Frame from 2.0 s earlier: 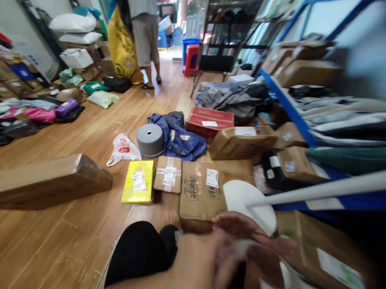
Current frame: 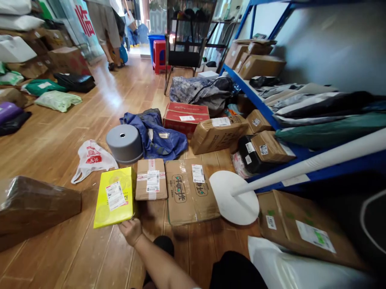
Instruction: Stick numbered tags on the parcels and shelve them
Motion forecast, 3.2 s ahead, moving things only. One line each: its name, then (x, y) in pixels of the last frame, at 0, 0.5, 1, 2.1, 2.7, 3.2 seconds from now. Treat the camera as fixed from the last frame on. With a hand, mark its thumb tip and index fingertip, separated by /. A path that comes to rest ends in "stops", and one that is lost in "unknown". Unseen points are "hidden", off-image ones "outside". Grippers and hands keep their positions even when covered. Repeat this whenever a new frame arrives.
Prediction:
white tag numbered 4004: hidden hidden hidden (252, 250) (275, 261) hidden

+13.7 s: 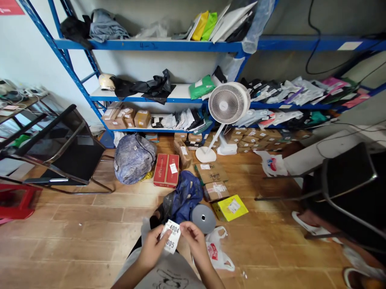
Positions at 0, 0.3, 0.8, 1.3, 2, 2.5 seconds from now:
strip of numbered tags on white backing paper: (170, 240) (162, 201) (142, 150) (146, 152) (150, 173) (164, 179)
white tag numbered 4004: (173, 229) (165, 192) (149, 145) (152, 149) (166, 183) hidden
left hand: (171, 231)/(171, 238) (161, 192)/(166, 197) (145, 144)/(150, 149) (150, 148)/(152, 154) (160, 184)/(158, 178) (167, 180)/(167, 181)
right hand: (181, 227)/(180, 228) (171, 190)/(171, 192) (153, 142)/(154, 145) (154, 146)/(157, 148) (166, 182)/(167, 185) (172, 182)/(172, 181)

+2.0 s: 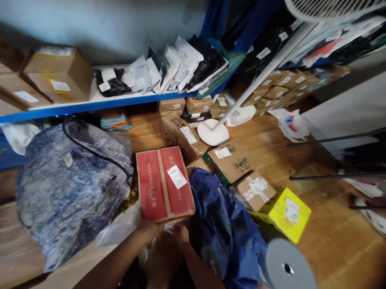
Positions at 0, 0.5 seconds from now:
strip of numbered tags on white backing paper: (121, 230) (164, 224)
left hand: (159, 253)/(149, 239) (171, 225)/(171, 224)
right hand: (169, 228)/(174, 233) (178, 213)/(177, 209)

